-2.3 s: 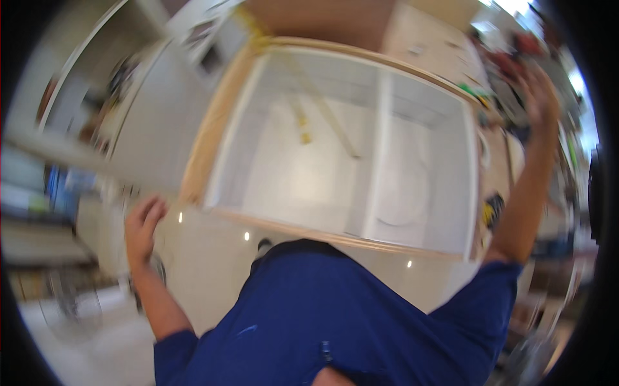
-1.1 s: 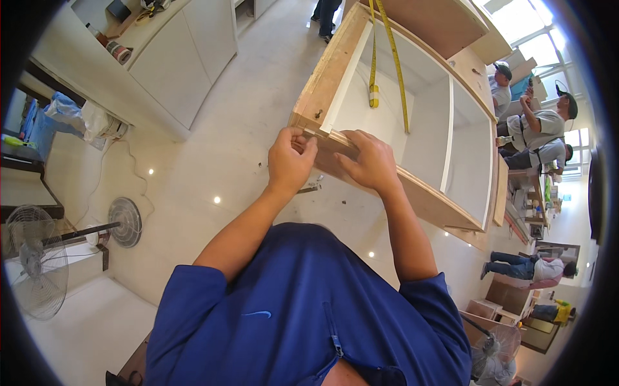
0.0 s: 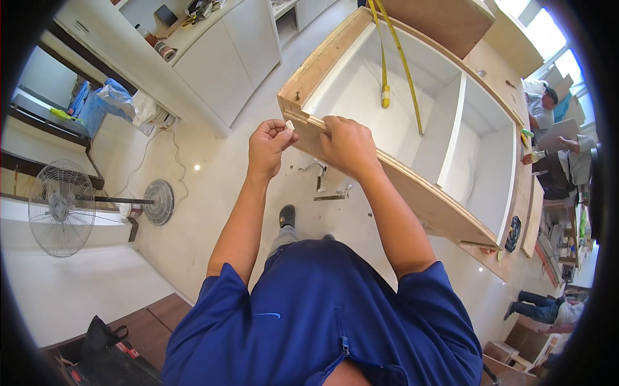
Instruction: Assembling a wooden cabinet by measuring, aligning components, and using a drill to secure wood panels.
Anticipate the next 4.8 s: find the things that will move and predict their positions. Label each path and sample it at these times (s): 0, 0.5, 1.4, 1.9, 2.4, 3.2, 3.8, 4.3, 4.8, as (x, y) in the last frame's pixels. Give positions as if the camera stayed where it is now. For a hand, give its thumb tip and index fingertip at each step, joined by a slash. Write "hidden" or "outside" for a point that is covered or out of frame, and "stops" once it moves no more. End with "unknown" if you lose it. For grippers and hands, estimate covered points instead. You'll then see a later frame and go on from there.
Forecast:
small pale wood shim: (289, 125) (268, 190) (305, 159) (298, 160) (306, 179) (308, 202) hidden hidden hidden
left hand: (288, 130)/(286, 122) (268, 192)/(269, 183) (302, 154)/(302, 154) (297, 163)/(296, 161) (305, 180)/(306, 177) (308, 201)/(309, 198) (317, 144)/(321, 150) (319, 145)/(319, 151) (322, 149)/(317, 158)
right hand: (327, 135)/(331, 128) (326, 133)/(335, 125) (334, 134)/(342, 121) (334, 136)/(340, 119) (330, 132)/(331, 115) (330, 126)/(334, 106) (322, 125)/(334, 96) (324, 126)/(327, 103) (325, 127)/(329, 105)

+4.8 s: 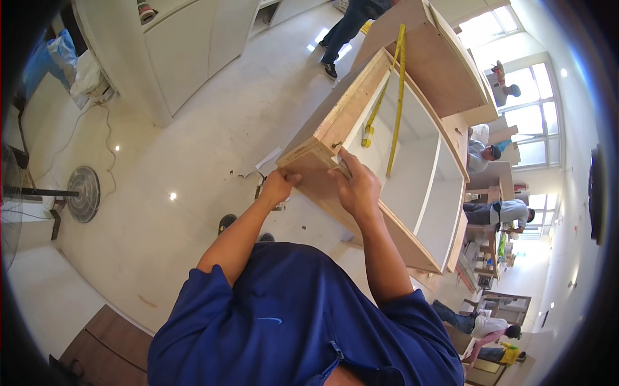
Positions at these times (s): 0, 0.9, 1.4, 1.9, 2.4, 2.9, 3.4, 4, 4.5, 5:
left hand: (300, 177)/(289, 183) (289, 173)/(287, 179) (289, 175)/(285, 179) (280, 178)/(282, 173) (284, 173)/(282, 170) (284, 174)/(283, 171) (283, 170)/(282, 168) (286, 172)/(282, 166) (286, 171)/(281, 156) (286, 172)/(281, 159)
right hand: (333, 172)/(342, 150) (323, 170)/(337, 155) (322, 173)/(334, 166) (331, 170)/(346, 161) (332, 173)/(348, 163) (333, 172)/(348, 165) (334, 170)/(347, 163) (332, 171)/(346, 163) (330, 172)/(346, 166) (331, 174)/(347, 174)

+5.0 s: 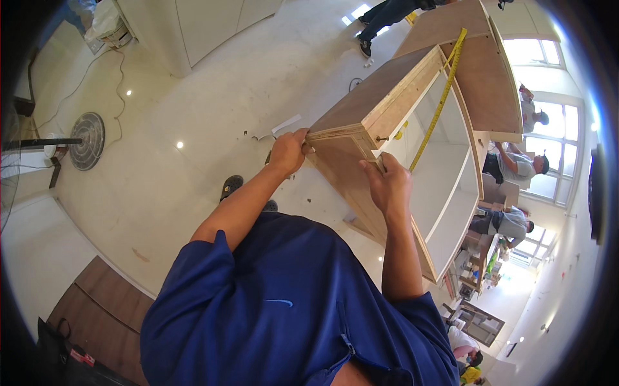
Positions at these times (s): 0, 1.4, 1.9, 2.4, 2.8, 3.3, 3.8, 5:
small pale wood shim: (311, 150) hidden hidden hidden hidden hidden hidden (299, 141)
left hand: (311, 147)/(307, 133) (282, 138)/(286, 128) (275, 140)/(280, 130) (284, 141)/(291, 131) (296, 137)/(301, 128) (303, 143)/(310, 127) (303, 142)/(309, 122) (304, 148)/(311, 125)
right hand: (363, 164)/(378, 168) (402, 250)/(419, 230) (397, 255)/(403, 235) (399, 250)/(407, 230) (383, 214)/(402, 192) (397, 118)/(372, 129) (388, 115)/(368, 131) (361, 173)/(377, 176)

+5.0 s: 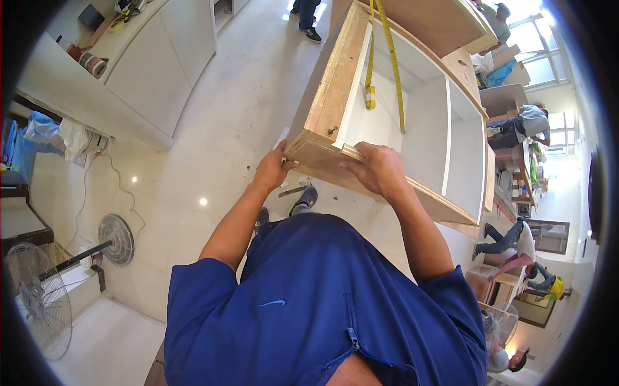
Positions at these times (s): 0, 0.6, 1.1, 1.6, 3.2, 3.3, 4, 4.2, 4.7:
small pale wood shim: (285, 160) (286, 160) (283, 162) (297, 163) (294, 163) (279, 162) (283, 147) (285, 142) hidden
left hand: (292, 164)/(288, 140) (293, 163)/(289, 140) (289, 166)/(277, 149) (299, 161)/(303, 165) (293, 163)/(294, 161) (284, 163)/(278, 156) (306, 152)/(294, 125) (308, 146)/(301, 117) (303, 142)/(300, 130)
right hand: (344, 165)/(361, 160) (345, 163)/(363, 162) (347, 164)/(364, 161) (349, 164)/(364, 158) (349, 165)/(361, 155) (349, 162)/(359, 150) (337, 163)/(352, 152) (335, 154)/(346, 142) (329, 155)/(345, 154)

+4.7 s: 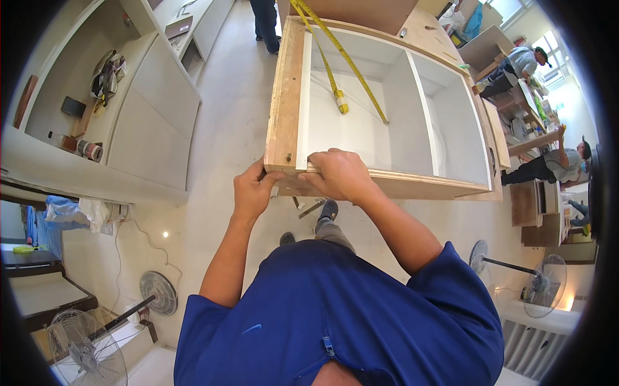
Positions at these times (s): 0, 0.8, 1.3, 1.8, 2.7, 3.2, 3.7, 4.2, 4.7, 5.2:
small pale wood shim: hidden hidden hidden hidden hidden hidden hidden hidden (293, 201) (290, 218)
left hand: (280, 172)/(275, 161) (280, 171)/(273, 154) (277, 170)/(273, 154) (280, 167)/(274, 156) (281, 168)/(276, 158) (279, 168)/(275, 159) (281, 167)/(274, 159) (281, 171)/(274, 162) (289, 187)/(291, 187) (288, 187)/(291, 189)
right hand: (304, 176)/(321, 170) (291, 116)/(300, 139) (283, 126)/(303, 142) (286, 122)/(303, 138) (286, 122)/(305, 140) (286, 125)/(302, 144) (287, 124)/(302, 146) (287, 124)/(303, 141) (287, 124)/(297, 140) (326, 181)/(327, 166)

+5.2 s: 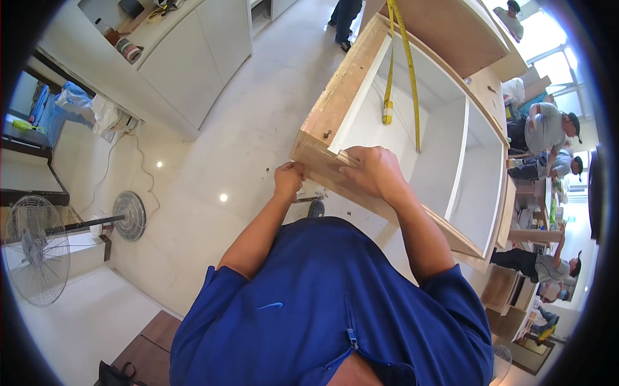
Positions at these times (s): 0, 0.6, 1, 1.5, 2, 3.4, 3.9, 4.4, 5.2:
small pale wood shim: (291, 196) (278, 215) (268, 230) (271, 202) (275, 171) hidden hidden hidden hidden
left hand: (302, 167)/(304, 170) (287, 184)/(289, 186) (264, 228)/(264, 229) (254, 230)/(258, 234) (275, 167)/(278, 161) (309, 150)/(298, 137) (307, 146)/(315, 118) stops
right hand: (345, 175)/(352, 162) (343, 168)/(353, 165) (341, 168)/(353, 143) (344, 113)/(361, 118) (349, 108)/(342, 121) (346, 114)/(339, 120) (325, 90)/(350, 100) (326, 88)/(347, 96) (326, 88)/(345, 96)

